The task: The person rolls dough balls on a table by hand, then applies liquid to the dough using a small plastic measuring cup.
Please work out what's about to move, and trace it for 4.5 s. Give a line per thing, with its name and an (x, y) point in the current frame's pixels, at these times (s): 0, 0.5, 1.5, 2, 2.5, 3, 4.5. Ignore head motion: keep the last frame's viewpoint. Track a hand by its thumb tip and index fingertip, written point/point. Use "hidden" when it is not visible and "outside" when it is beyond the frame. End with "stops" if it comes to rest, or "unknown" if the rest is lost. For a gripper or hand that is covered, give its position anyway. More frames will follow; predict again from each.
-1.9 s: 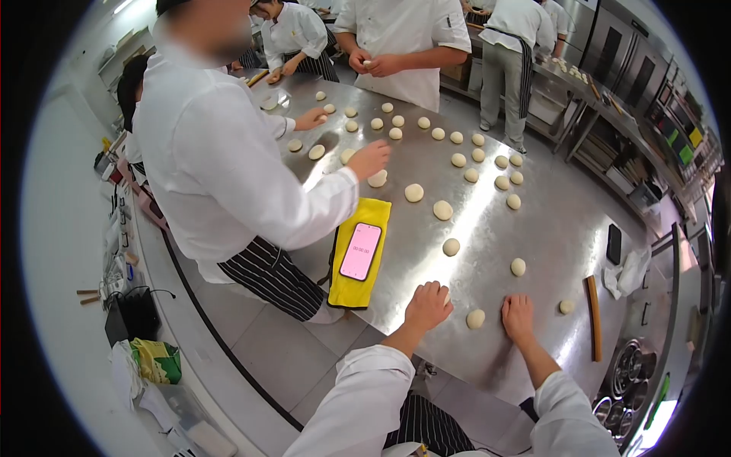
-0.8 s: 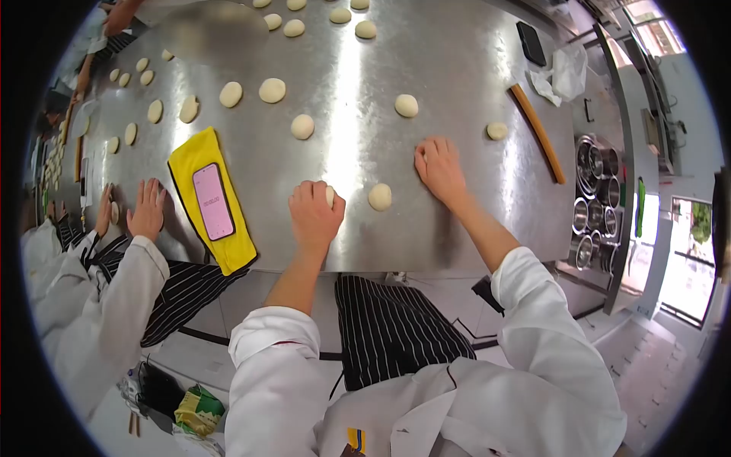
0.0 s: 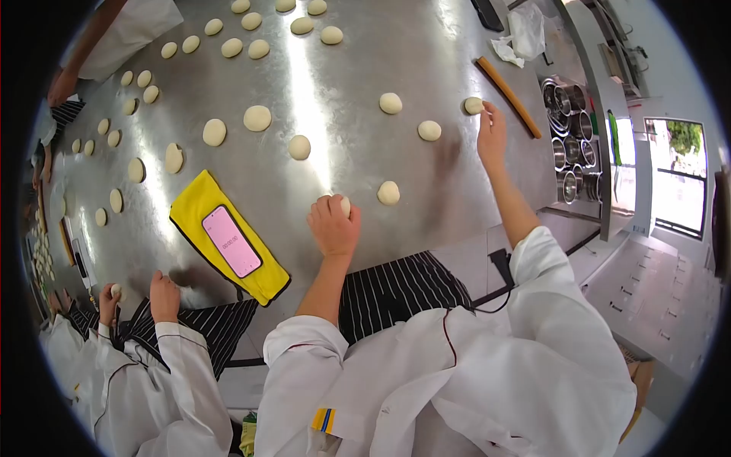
white dough ball: (473, 105) (451, 159) hidden hidden hidden hidden (475, 152)
right hand: (474, 111)/(481, 99) (447, 154)/(447, 146) (412, 175)/(412, 169) (417, 175)/(419, 170) (424, 180)/(424, 177) (430, 192)/(432, 186) (466, 152)/(469, 143)

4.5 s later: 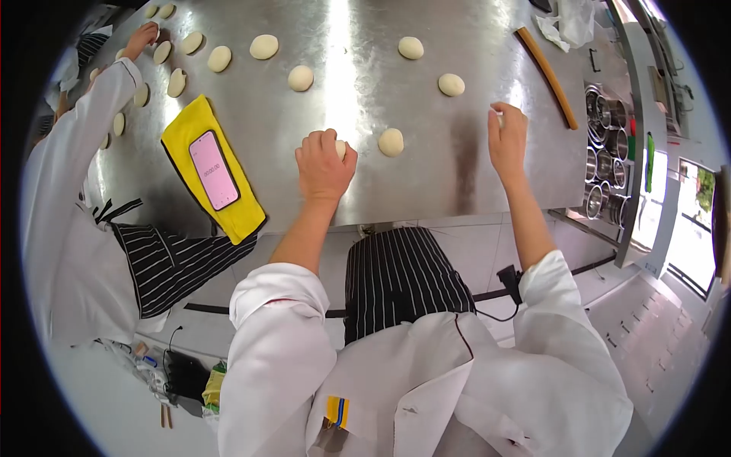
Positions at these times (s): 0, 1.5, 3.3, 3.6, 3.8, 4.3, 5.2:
white dough ball: (500, 119) (486, 122) stops
right hand: (490, 114)/(495, 106) (412, 144)/(414, 139) unknown

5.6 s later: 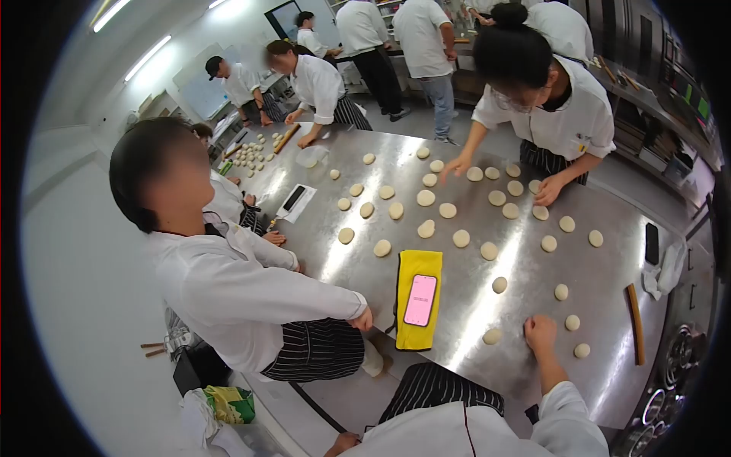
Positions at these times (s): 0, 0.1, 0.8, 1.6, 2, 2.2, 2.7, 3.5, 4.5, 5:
left hand: (362, 441)/(362, 440) (365, 440)/(363, 439) (413, 371)/(412, 370) (320, 178)/(312, 177) (319, 165)/(309, 162) (327, 168)/(323, 164) (392, 182)/(393, 181) (335, 199)/(329, 197) (307, 170)/(306, 172) (313, 163)/(311, 165)
right hand: (527, 320)/(533, 327) (528, 315)/(533, 323) (520, 337)/(533, 317) (523, 328)/(539, 316) (528, 329)/(545, 317) (525, 324)/(543, 313) (522, 324)/(543, 310) (532, 338)/(548, 327) (512, 343)/(531, 341) (536, 344)/(556, 347)

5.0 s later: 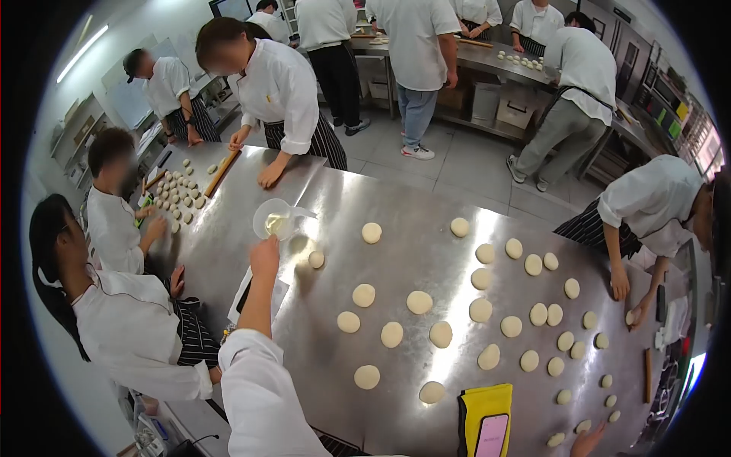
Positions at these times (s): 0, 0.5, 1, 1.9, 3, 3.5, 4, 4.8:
clear plastic measuring cup: (274, 221) (544, 356) (593, 440) outside outside outside outside outside
left hand: (277, 241)/(273, 242) (507, 392)/(513, 386) outside/(571, 455) outside outside outside outside outside
right hand: (585, 428)/(599, 423) (527, 422)/(533, 396) outside/(566, 449) (605, 424)/(609, 413) (574, 442)/(577, 431) (572, 416)/(584, 395) (564, 396)/(577, 373) (549, 385)/(561, 356)

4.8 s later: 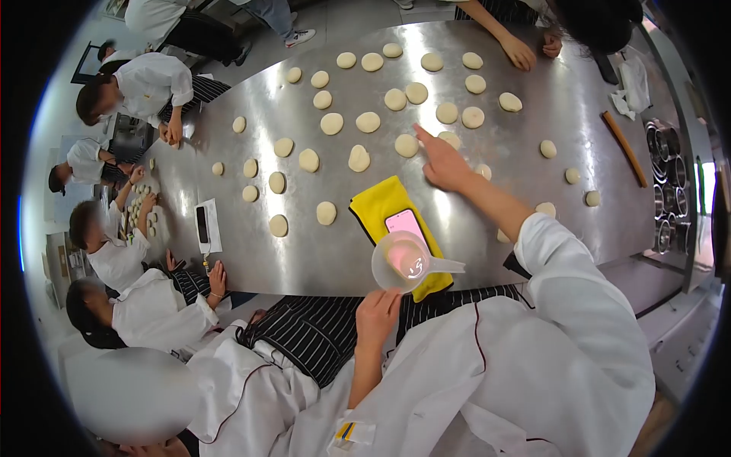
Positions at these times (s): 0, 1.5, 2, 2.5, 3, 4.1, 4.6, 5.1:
clear plastic measuring cup: (401, 262) (345, 251) (273, 218) (222, 197) (214, 204) stops
left hand: (399, 296)/(397, 290) (356, 286)/(351, 279) (285, 240)/(282, 239) (223, 210)/(222, 210) (266, 223)/(262, 221) (515, 278)/(512, 277) (520, 260)/(518, 244) unknown
right hand: (432, 163)/(418, 126) (357, 292)/(362, 267) (301, 225)/(294, 216) (538, 220)/(534, 218) (568, 236)/(563, 235) (551, 254)/(564, 231) (555, 242)/(568, 219) (576, 242)/(576, 216)

